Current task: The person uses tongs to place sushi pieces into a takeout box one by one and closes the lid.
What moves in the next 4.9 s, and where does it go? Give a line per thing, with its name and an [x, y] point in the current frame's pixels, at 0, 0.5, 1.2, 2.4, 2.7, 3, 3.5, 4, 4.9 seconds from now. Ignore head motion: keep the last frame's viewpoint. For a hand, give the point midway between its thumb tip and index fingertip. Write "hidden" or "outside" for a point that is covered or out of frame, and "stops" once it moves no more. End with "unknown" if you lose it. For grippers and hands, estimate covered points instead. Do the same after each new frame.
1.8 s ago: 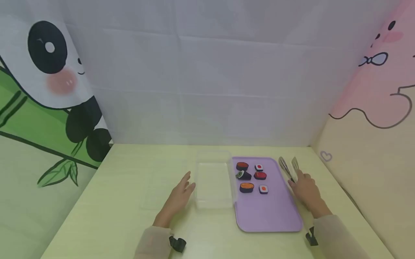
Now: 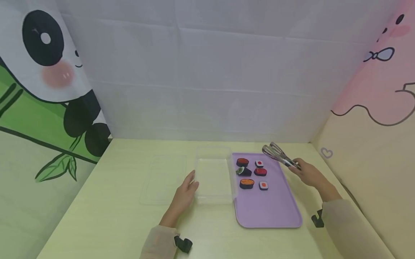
metal tongs: [283, 157] [268, 159] [258, 160] [228, 154] [222, 157] [220, 159] [219, 160] [231, 156] [261, 168]
oval sushi with red-orange roe: [243, 162] [243, 162] [243, 162] [211, 155] [205, 160] [204, 161] stops
right hand: [284, 165] [270, 164] [262, 162] [234, 155] [226, 157] [223, 158] [223, 160] [237, 158] [266, 169]

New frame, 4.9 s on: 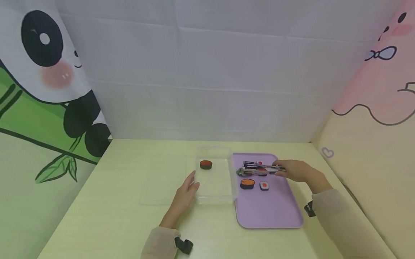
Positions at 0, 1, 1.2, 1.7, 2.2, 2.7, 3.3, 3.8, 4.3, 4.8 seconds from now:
metal tongs: [263, 168] [258, 156] [250, 157] [227, 164] [221, 168] [233, 161] [264, 163] [267, 178] [269, 175] [257, 165]
cone hand roll with green filling: [244, 172] [239, 157] [231, 159] [210, 168] [206, 173] stops
oval sushi with orange topping: [247, 183] [247, 183] [247, 183] [247, 183] [247, 183] [247, 183] [247, 183] [248, 183] [250, 178] [235, 168]
right hand: [267, 169] [265, 159] [256, 159] [233, 164] [226, 168] [238, 162] [269, 165] [272, 179] [275, 176] [264, 166]

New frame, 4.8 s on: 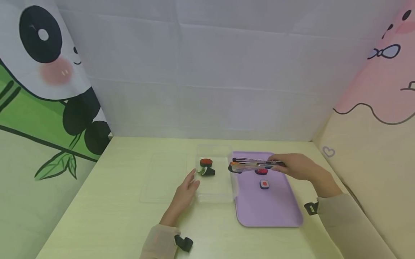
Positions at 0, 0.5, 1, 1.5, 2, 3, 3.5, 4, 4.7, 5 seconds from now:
metal tongs: [257, 164] [228, 170] [222, 176] [248, 158] [277, 157] [275, 156] [255, 149] [243, 151] [259, 150] [278, 160]
oval sushi with orange topping: [235, 167] [210, 176] [207, 182] stops
square maki with red center: [260, 163] [260, 163] [260, 163] [260, 163] [260, 163] [257, 159] [237, 151] [225, 155] [225, 166] [225, 166]
right hand: [264, 165] [235, 170] [228, 174] [253, 160] [280, 160] [277, 160] [260, 151] [248, 152] [264, 153] [280, 162]

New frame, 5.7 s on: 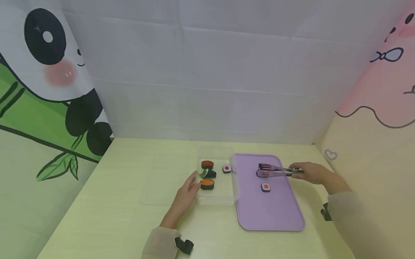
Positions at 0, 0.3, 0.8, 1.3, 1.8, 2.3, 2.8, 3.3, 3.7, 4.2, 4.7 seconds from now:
metal tongs: [280, 170] [279, 170] [270, 161] [250, 162] [245, 166] [254, 161] [277, 172] [285, 185] [281, 183] [269, 171] [249, 169]
oval sushi with dark red topping: [263, 173] [262, 173] [250, 161] [230, 164] [227, 168] [225, 175] stops
square maki with orange center: [265, 187] [265, 187] [265, 187] [265, 187] [265, 187] [265, 187] [265, 187] [265, 187] [262, 185] [249, 173] [229, 173]
right hand: [284, 173] [283, 173] [275, 164] [255, 164] [251, 166] [259, 163] [281, 174] [289, 187] [285, 186] [274, 173] [254, 170]

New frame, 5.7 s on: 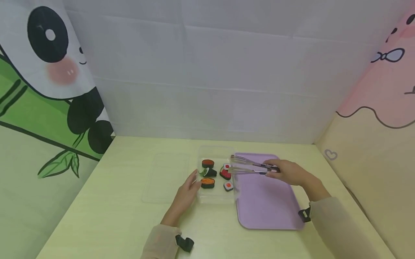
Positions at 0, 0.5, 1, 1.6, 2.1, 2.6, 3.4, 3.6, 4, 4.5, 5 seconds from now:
metal tongs: [254, 166] [270, 160] [285, 160] [296, 170] [298, 175] [300, 181] stops
left hand: [193, 175] [194, 175] [193, 175] [193, 175] [193, 175] [181, 171] [144, 166] [142, 167] [143, 170] stops
right hand: [258, 170] [271, 167] [284, 168] [294, 176] [295, 180] [291, 171] [195, 152] [184, 156] [171, 167] [174, 176] [174, 168]

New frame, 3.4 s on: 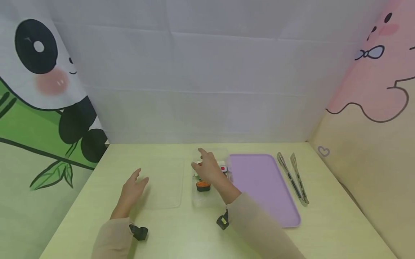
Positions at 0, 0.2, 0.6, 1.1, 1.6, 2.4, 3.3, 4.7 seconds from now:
clear plastic lid: [161, 183] [161, 183] [161, 183] [162, 183] [159, 184] [190, 172] [218, 146] [212, 170]
left hand: [139, 172] [137, 173] [138, 176] [140, 180] [138, 178] [167, 164] [191, 151] [190, 165]
right hand: [189, 155] [179, 159] [166, 171] [169, 181] [169, 173] [198, 157] [231, 149] [224, 165]

